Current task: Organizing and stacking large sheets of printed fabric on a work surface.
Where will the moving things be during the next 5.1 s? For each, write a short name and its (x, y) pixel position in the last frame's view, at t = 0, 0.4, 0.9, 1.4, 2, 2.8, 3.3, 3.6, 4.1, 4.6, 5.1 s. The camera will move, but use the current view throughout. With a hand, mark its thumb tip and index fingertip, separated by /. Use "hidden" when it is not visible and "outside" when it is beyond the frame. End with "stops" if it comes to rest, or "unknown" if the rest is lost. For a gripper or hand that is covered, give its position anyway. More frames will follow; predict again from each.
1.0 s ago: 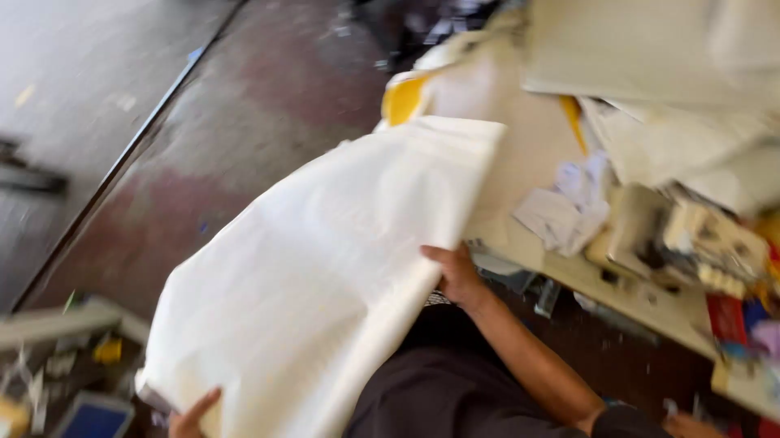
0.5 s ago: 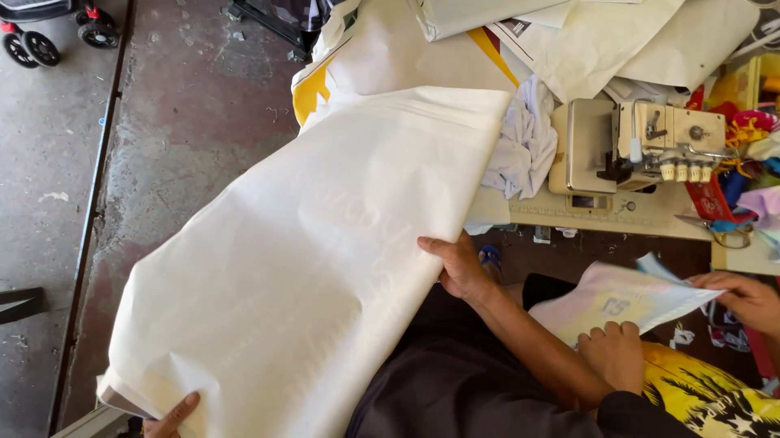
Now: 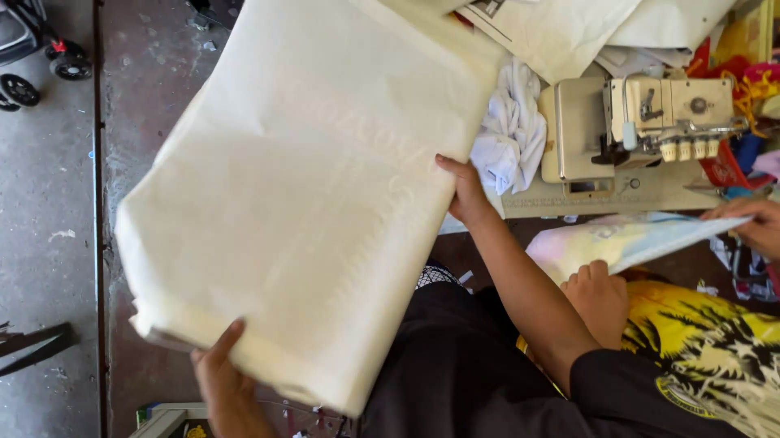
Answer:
folded stack of white printed sheets: (311, 195) (319, 202) (333, 273) (331, 262) (330, 283) (391, 168) (386, 148) (372, 149) (384, 155) (392, 161) (397, 174)
left hand: (244, 321)/(215, 333) (269, 320)/(254, 329) outside/(285, 416) (218, 365)/(226, 343) (213, 329)/(220, 302) (305, 248)/(308, 206) (291, 225)/(290, 204) (270, 232)/(271, 212) (267, 242)/(235, 246) (404, 70)/(400, 60) outside
right hand: (433, 165)/(428, 148) (364, 311)/(368, 291) (413, 366)/(417, 343) (401, 364)/(399, 338) (394, 361)/(421, 329) (466, 241)/(489, 217) (455, 236)/(484, 220) (431, 254)/(474, 232) (365, 283)/(360, 282) (358, 280)/(362, 286) (351, 277)/(356, 285)

